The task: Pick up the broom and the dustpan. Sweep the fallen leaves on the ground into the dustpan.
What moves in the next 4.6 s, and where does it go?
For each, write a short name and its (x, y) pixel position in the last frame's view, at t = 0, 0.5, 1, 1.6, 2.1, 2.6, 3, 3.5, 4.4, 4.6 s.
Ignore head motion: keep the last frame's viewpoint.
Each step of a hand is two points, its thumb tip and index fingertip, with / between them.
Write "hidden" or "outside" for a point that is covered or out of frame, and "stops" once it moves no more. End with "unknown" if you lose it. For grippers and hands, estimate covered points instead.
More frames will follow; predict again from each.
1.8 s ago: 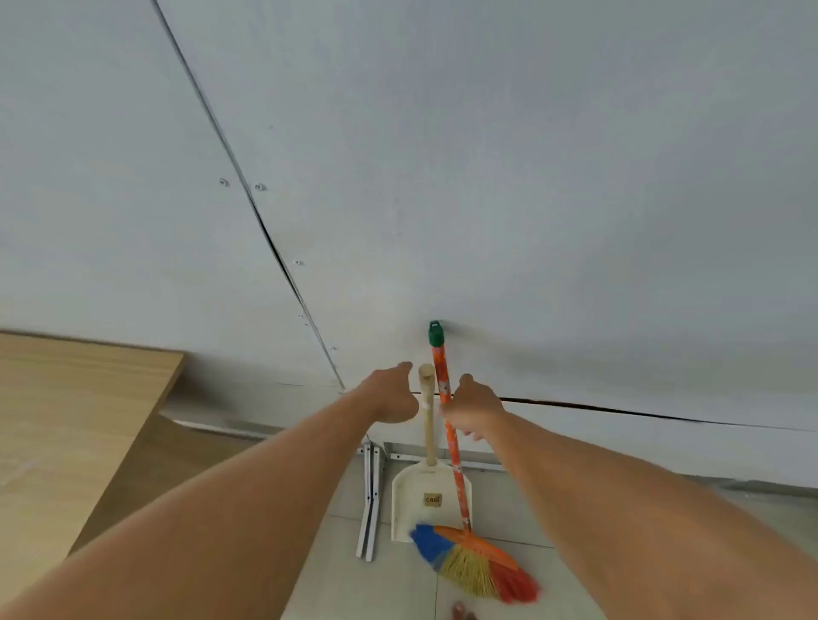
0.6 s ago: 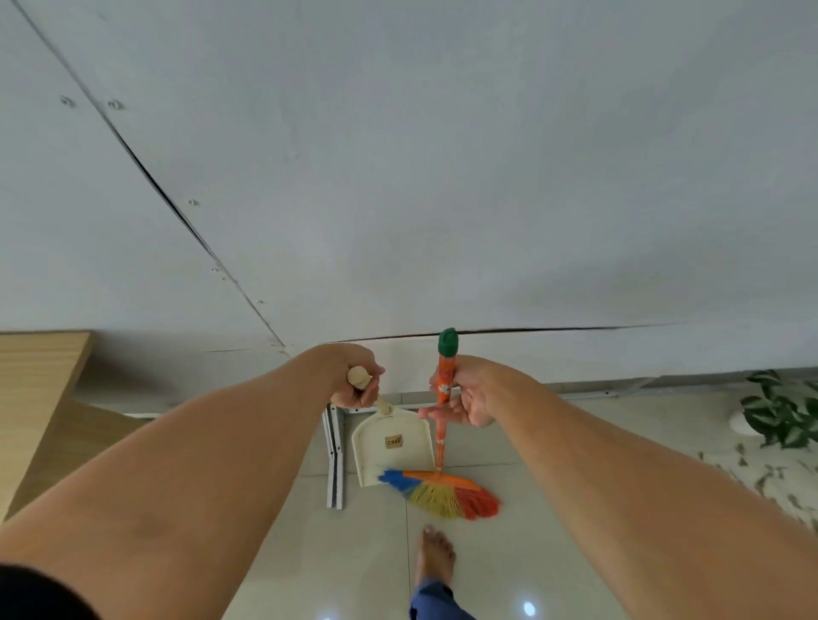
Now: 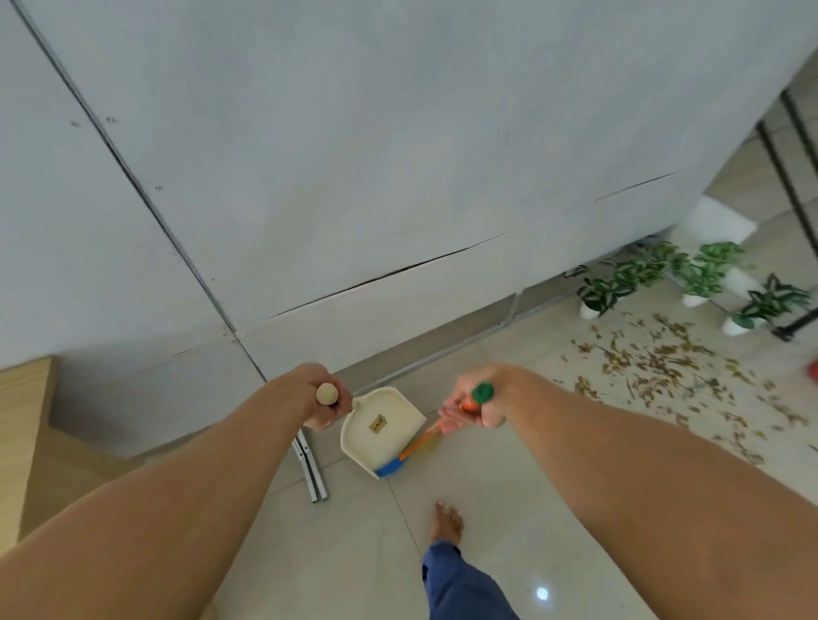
orange broom with multicolored bristles: (422, 441) (572, 469) (713, 482) (742, 432) (719, 362) (801, 361) (792, 366) (749, 344) (745, 317) (731, 305)
cream long-handled dustpan: (378, 426) (486, 474) (627, 435) (628, 384) (654, 403) (701, 378) (723, 370) (716, 371) (665, 321) (657, 318)
pile of dry leaves: (677, 371) (677, 371) (677, 371) (677, 371) (677, 371) (677, 371) (677, 371) (677, 371) (810, 296) (805, 292)
left hand: (343, 394)/(340, 388) (473, 436)/(470, 432) (614, 420)/(627, 420) (648, 370)/(655, 362) (670, 354)/(672, 348) (713, 326)/(721, 317) (748, 332)/(757, 326) (744, 339)/(750, 333) (688, 291)/(690, 284) (678, 285)/(681, 280)
right hand: (452, 415)/(447, 421) (612, 501)/(605, 506) (780, 515)/(786, 519) outside (784, 371)/(775, 376) outside outside (802, 351)/(795, 358) (787, 323)/(800, 321) (795, 319)/(799, 322)

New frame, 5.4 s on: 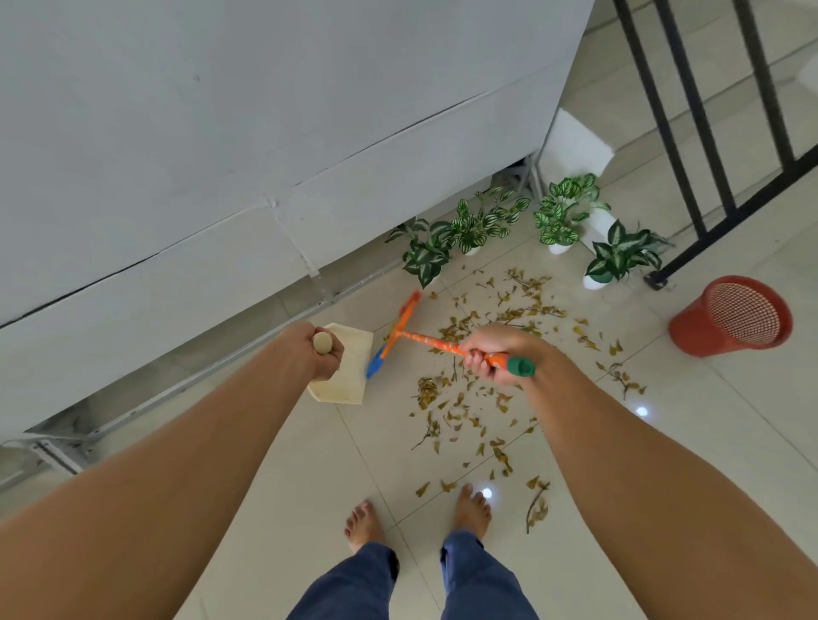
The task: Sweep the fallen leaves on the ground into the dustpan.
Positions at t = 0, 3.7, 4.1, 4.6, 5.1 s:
orange broom with multicolored bristles: (414, 336) (498, 279) (503, 281) (496, 275) (512, 275)
right hand: (462, 355)/(460, 360) (546, 283)/(550, 283) (543, 279)/(541, 281) (537, 280)/(539, 279) (563, 289)/(564, 293)

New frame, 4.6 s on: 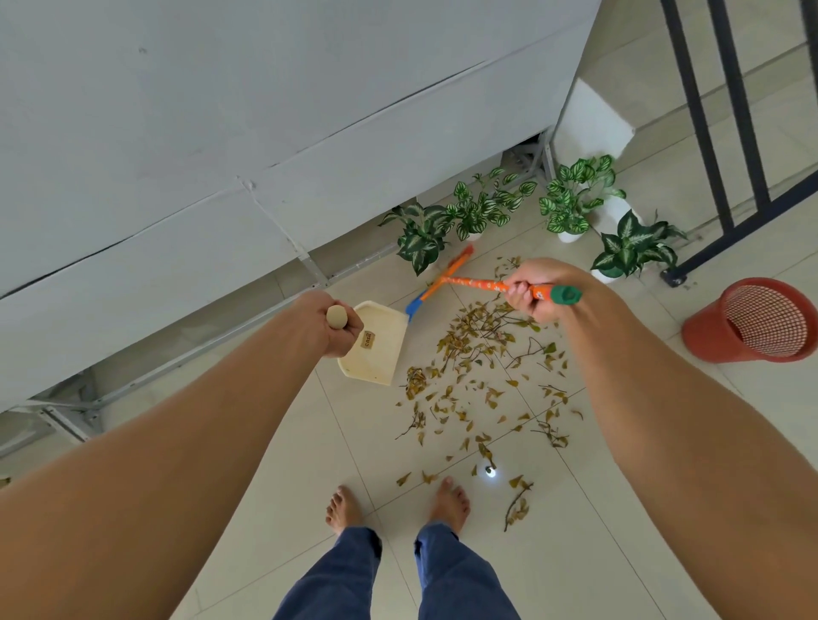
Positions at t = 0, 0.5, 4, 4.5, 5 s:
orange broom with multicolored bristles: (460, 281) (478, 282) (547, 281) (556, 315) (565, 349)
pile of dry leaves: (473, 355) (473, 354) (519, 369) (513, 381) (507, 392)
right hand: (506, 288)/(506, 288) (532, 300)/(533, 306) (582, 307)/(588, 307) unknown

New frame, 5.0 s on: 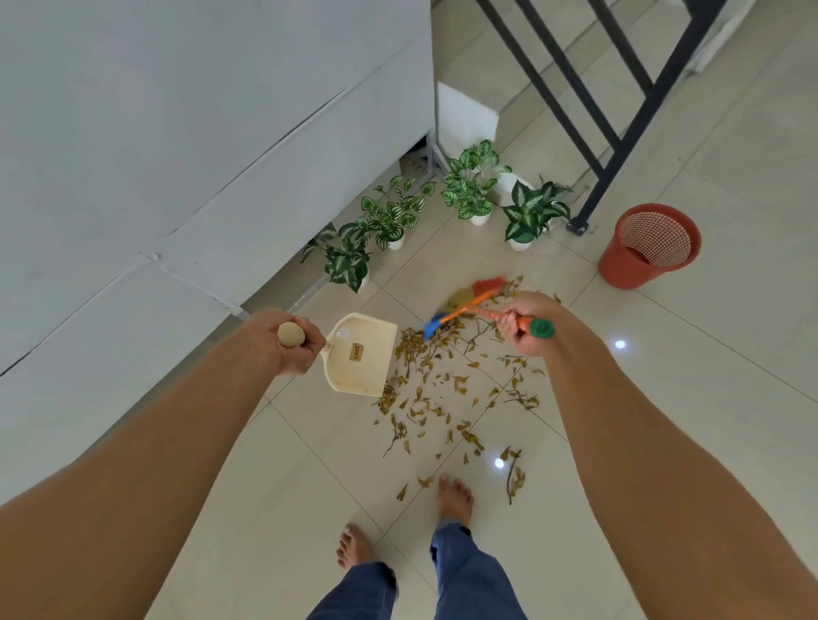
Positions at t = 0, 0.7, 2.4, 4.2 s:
orange broom with multicolored bristles: (476, 309) (513, 363) (651, 386) (488, 619)
cream long-handled dustpan: hidden (366, 395) (491, 414) hidden
pile of dry leaves: (441, 364) (462, 397) (565, 412) (386, 521)
right hand: (501, 309)/(501, 314) (552, 396)/(543, 394) (689, 442)/(686, 441) outside

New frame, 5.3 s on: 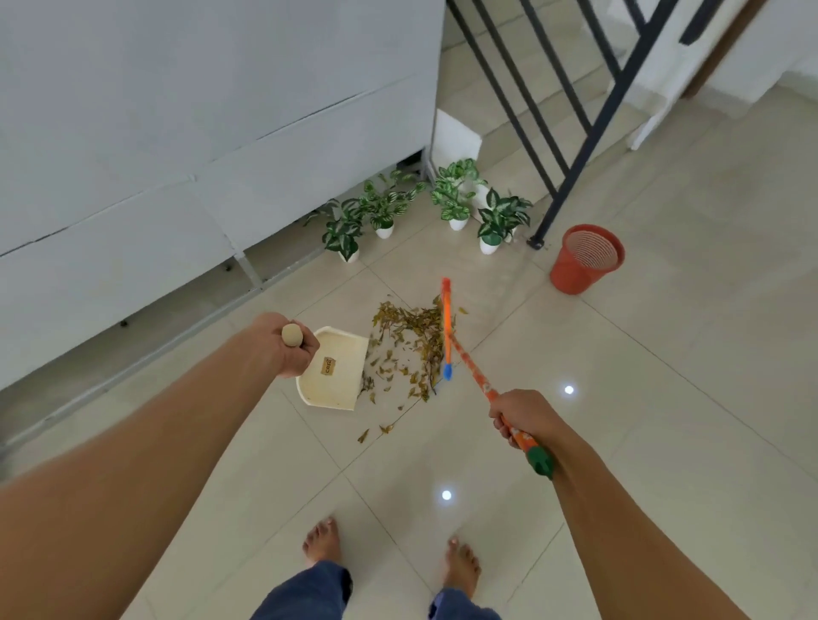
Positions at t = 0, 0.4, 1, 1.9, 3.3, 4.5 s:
orange broom with multicolored bristles: (459, 349) (396, 418) (447, 400) (365, 362) (377, 294) (490, 256)
cream long-handled dustpan: hidden (319, 428) (331, 475) hidden (272, 319) (409, 290)
pile of dry leaves: (409, 340) (442, 352) (461, 350) (396, 316) (395, 298) (473, 290)
right hand: (496, 417)/(492, 417) (484, 440)/(476, 442) (519, 417)/(517, 421) (413, 381)/(409, 385) (416, 307)/(406, 306) (525, 264)/(525, 262)

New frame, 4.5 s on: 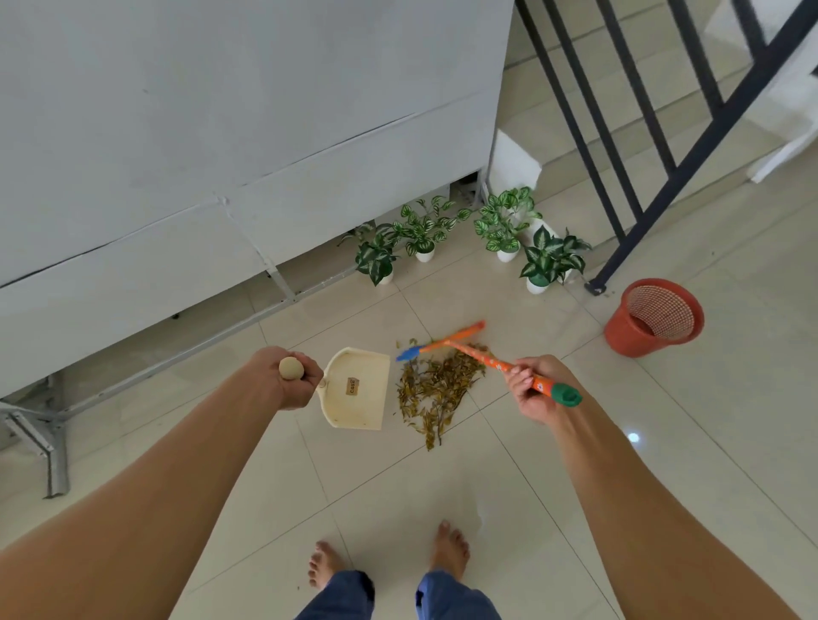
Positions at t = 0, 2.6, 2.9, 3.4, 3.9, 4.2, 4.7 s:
orange broom with multicolored bristles: (465, 349) (483, 380) (484, 387) (464, 367) (434, 390) (420, 405) (409, 456)
pile of dry leaves: (437, 387) (415, 397) (428, 387) (432, 386) (399, 405) (384, 413) (363, 425)
right hand: (508, 364)/(506, 365) (500, 415)/(496, 410) (542, 424)/(546, 435) (497, 395)/(494, 387) (472, 434)/(471, 426) (454, 449)/(456, 443) (427, 493)/(419, 490)

